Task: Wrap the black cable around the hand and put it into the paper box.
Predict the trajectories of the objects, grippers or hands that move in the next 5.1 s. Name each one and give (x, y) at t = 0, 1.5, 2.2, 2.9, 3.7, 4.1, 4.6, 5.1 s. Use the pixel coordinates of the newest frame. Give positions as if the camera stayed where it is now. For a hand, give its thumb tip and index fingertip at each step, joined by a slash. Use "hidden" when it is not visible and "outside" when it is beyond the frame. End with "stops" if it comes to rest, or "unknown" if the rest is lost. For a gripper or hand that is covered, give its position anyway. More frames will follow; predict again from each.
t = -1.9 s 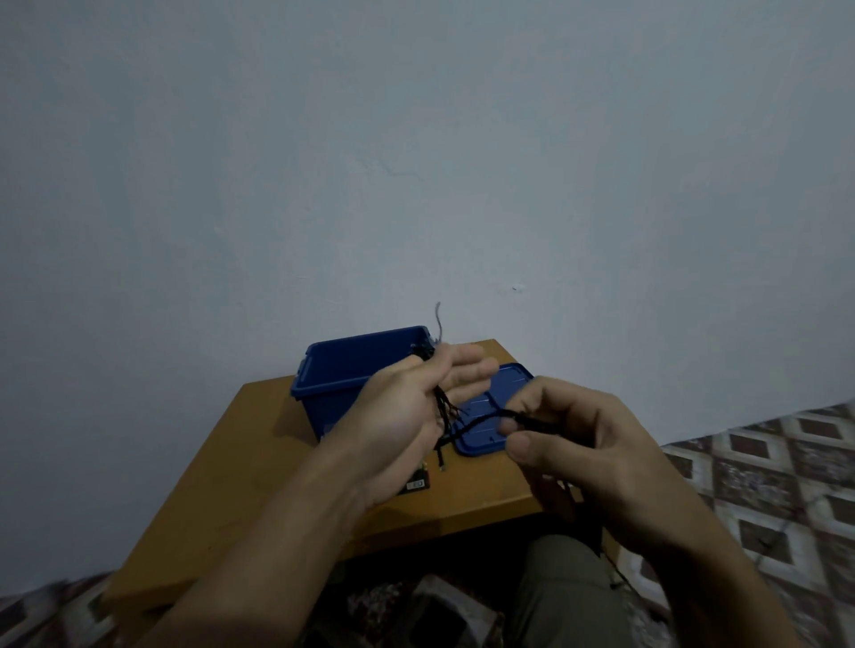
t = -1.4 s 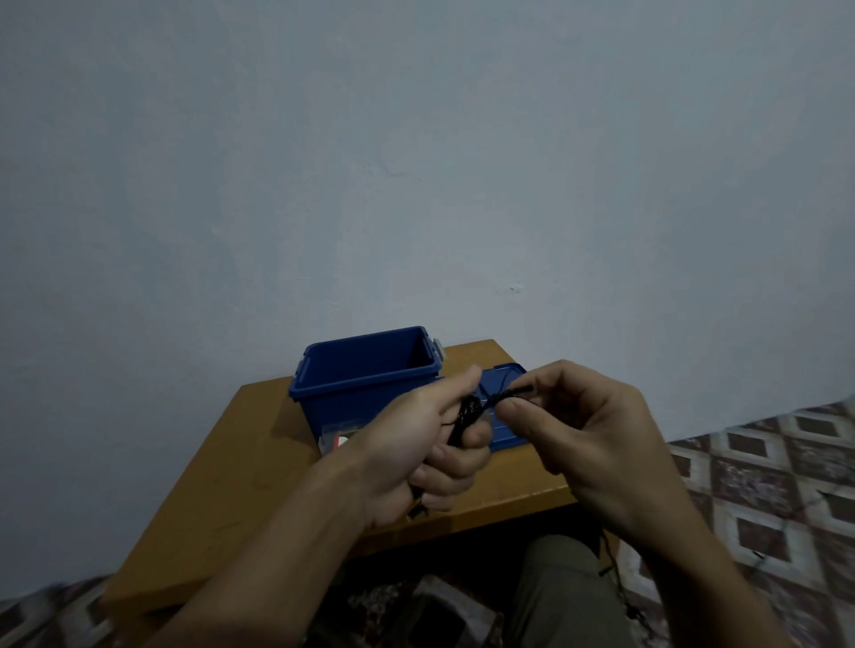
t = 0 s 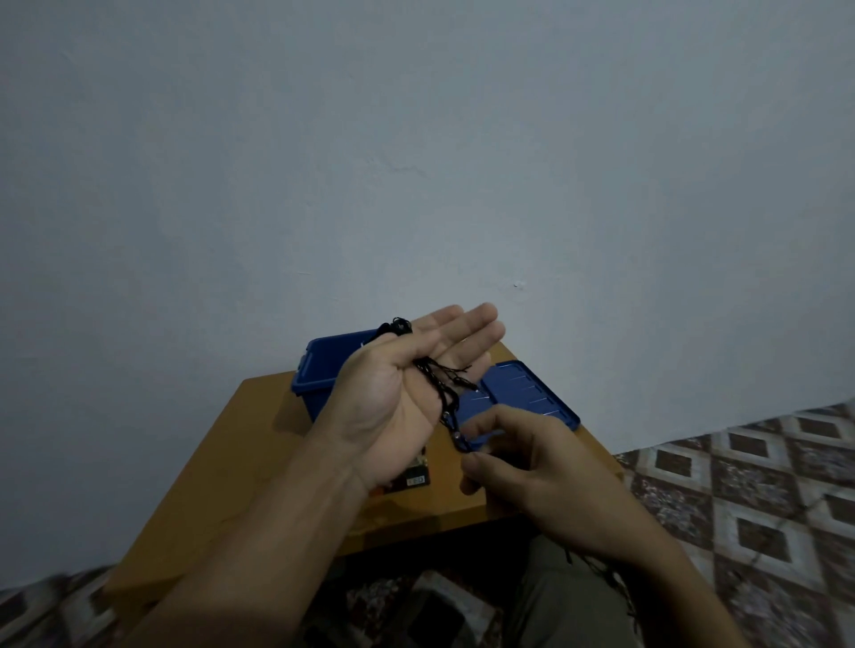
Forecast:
black string-light cable: (436, 378) (463, 428) (460, 411) (451, 376) (445, 383) (446, 398) (444, 442) (468, 429)
left hand: (442, 330)/(469, 307) (483, 353)/(509, 469) (475, 340)/(494, 441) (417, 283)/(504, 312) (391, 286)/(439, 319) (432, 303)/(448, 328) (473, 334)/(486, 396) (481, 348)/(444, 447)
right hand: (462, 455)/(459, 445) (500, 403)/(491, 408) (493, 404)/(482, 422) (467, 446)/(455, 418) (479, 436)/(458, 440) (490, 434)/(497, 412) (495, 420)/(497, 407) (499, 404)/(490, 401)

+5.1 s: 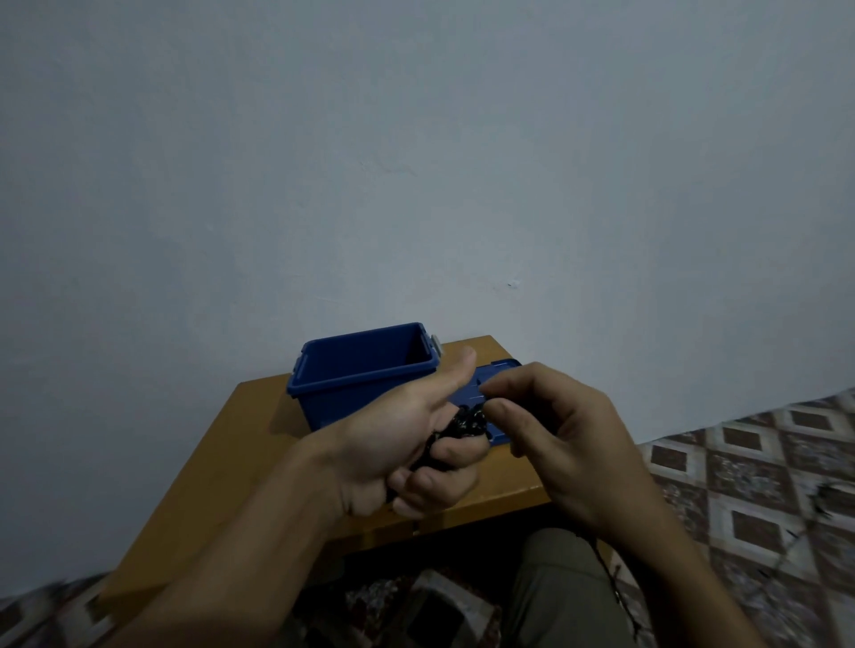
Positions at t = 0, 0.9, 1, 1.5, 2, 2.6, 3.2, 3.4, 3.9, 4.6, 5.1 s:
black string-light cable: (461, 428) (449, 393) (447, 392) (429, 378) (422, 385) (420, 410) (445, 454) (445, 446) (452, 439) (435, 392) (431, 388)
left hand: (473, 347)/(437, 446) (420, 301)/(514, 351) (414, 296)/(507, 337) (392, 302)/(430, 316) (384, 299)/(403, 304) (414, 317)/(419, 348) (463, 350)/(496, 494) (472, 351)/(443, 483) (460, 374)/(542, 420) (443, 359)/(473, 331) (427, 367)/(442, 327)
right hand: (492, 402)/(483, 399) (468, 449)/(450, 465) (459, 451)/(441, 457) (449, 470)/(454, 479) (466, 450)/(495, 465) (491, 417)/(513, 443) (500, 395)/(494, 407) (490, 401)/(483, 421) (469, 439)/(448, 432) (448, 457)/(447, 480) (455, 448)/(448, 458)

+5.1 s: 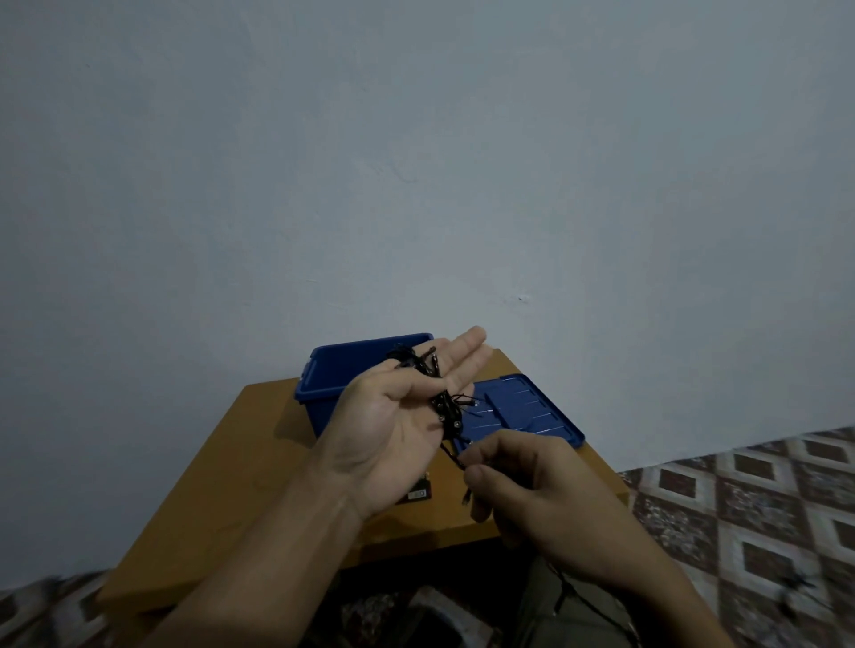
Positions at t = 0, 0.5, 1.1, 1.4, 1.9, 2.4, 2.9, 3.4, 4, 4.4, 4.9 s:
black string-light cable: (445, 402) (422, 390) (451, 439) (456, 476) (458, 454) (453, 409) (438, 385) (442, 392) (445, 406) (456, 439) (453, 474)
left hand: (442, 381)/(457, 340) (394, 316)/(403, 322) (449, 341)/(481, 401) (482, 369)/(519, 505) (465, 347)/(499, 483) (407, 309)/(519, 360) (378, 300)/(479, 312) (375, 301)/(428, 322) (395, 317)/(431, 336) (462, 337)/(504, 422) (507, 384)/(481, 513)
right hand: (466, 466)/(460, 475) (473, 469)/(488, 493) (516, 451)/(518, 463) (502, 430)/(489, 433) (504, 420)/(493, 440) (484, 442)/(467, 450) (469, 467)/(467, 486) (474, 455)/(493, 490) (505, 449)/(519, 467) (504, 425)/(488, 429) (500, 433)/(490, 418)

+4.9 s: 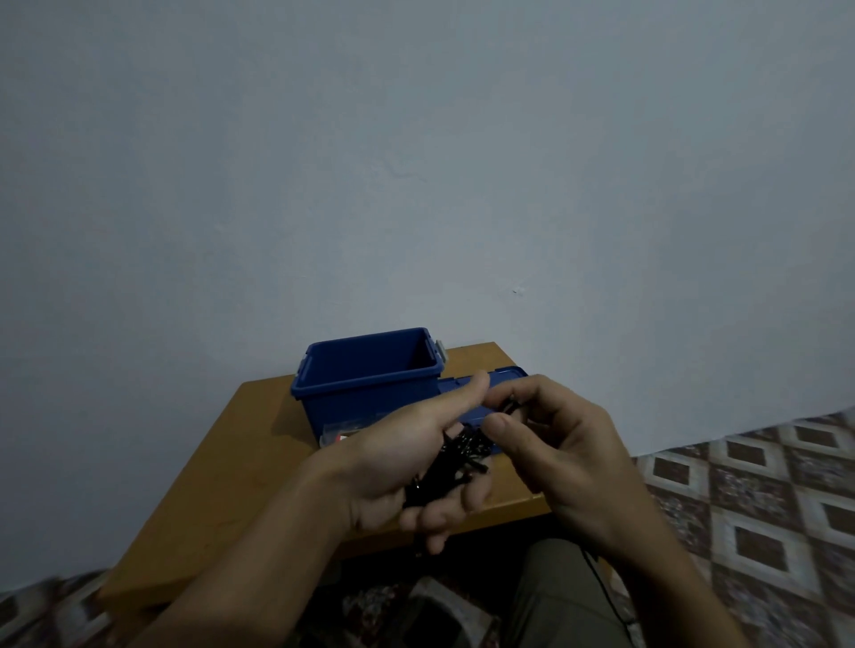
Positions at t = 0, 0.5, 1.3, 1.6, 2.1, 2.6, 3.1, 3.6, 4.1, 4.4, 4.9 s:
black string-light cable: (448, 464) (443, 440) (449, 399) (445, 380) (451, 361) (453, 362) (463, 371) (440, 351) (449, 430) (453, 448) (455, 442)
left hand: (499, 375)/(475, 500) (471, 399)/(473, 473) (408, 302)/(527, 349) (396, 290)/(513, 325) (383, 276)/(503, 301) (377, 273)/(513, 301) (395, 278)/(530, 315) (390, 274)/(475, 286) (477, 354)/(504, 428) (485, 359)/(476, 497) (487, 358)/(435, 463)
right hand: (492, 422)/(483, 408) (486, 424)/(474, 430) (464, 456)/(459, 476) (474, 443)/(469, 464) (465, 438)/(456, 450) (452, 439)/(440, 400) (444, 439)/(450, 402) (452, 443)/(448, 474) (485, 429)/(518, 468) (519, 426)/(525, 444) (504, 402)/(494, 415)

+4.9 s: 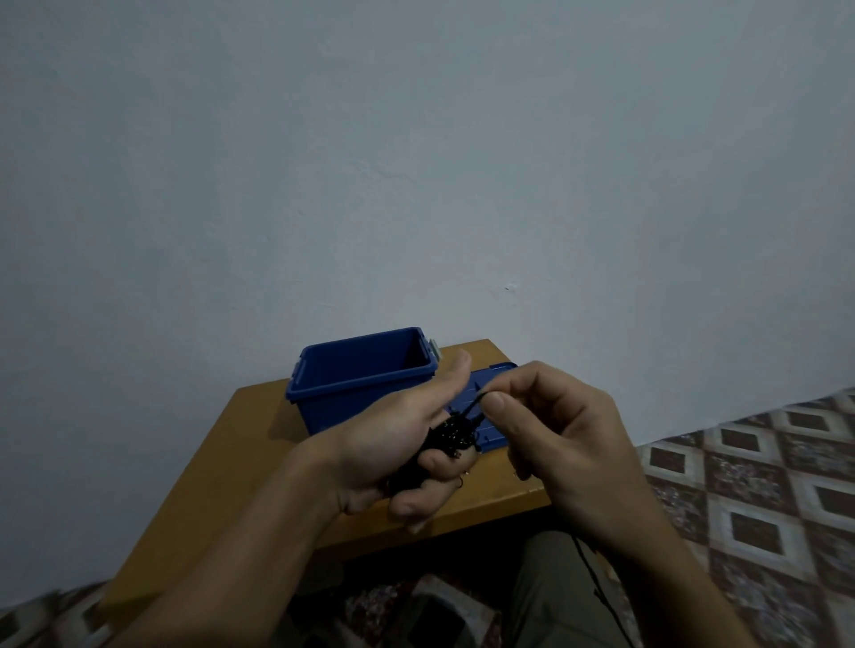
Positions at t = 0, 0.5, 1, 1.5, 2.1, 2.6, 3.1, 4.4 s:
black string-light cable: (445, 438) (446, 433) (449, 429) (449, 397) (438, 384) (432, 370) (436, 386) (434, 430)
left hand: (475, 355)/(426, 460) (460, 358)/(422, 460) (438, 331)/(514, 418) (438, 332)/(514, 339) (383, 303)/(482, 324) (381, 296)/(442, 307) (432, 315)/(496, 334) (461, 345)/(422, 459)
right hand: (492, 398)/(483, 411) (493, 399)/(478, 411) (479, 418)/(460, 431) (458, 447)/(440, 461) (470, 459)/(432, 463) (448, 440)/(440, 480) (465, 425)/(469, 469) (489, 394)/(484, 393)

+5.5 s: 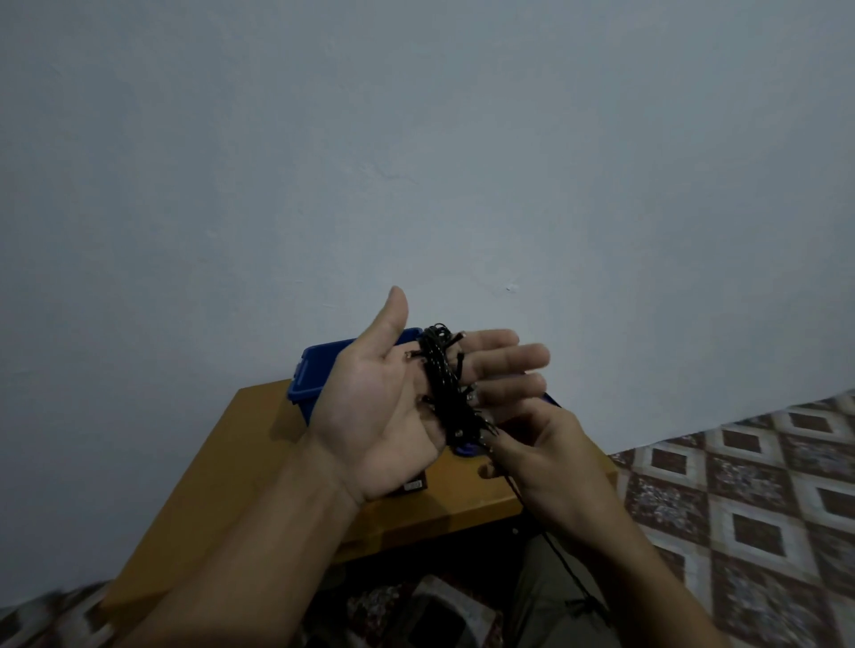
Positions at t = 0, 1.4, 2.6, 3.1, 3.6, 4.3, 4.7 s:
black string-light cable: (450, 389) (429, 413) (446, 436) (451, 416) (443, 383) (426, 366) (427, 352)
left hand: (408, 289)/(527, 348) (408, 318)/(431, 353) (455, 343)/(491, 457) (396, 310)/(508, 386) (361, 297)/(476, 325) (344, 286)/(440, 304) (340, 274)/(441, 290)
right hand: (472, 422)/(462, 421) (486, 428)/(505, 441) (476, 424)/(477, 448) (466, 439)/(455, 458) (457, 441)/(445, 445) (451, 449)/(461, 469) (464, 426)/(454, 473)

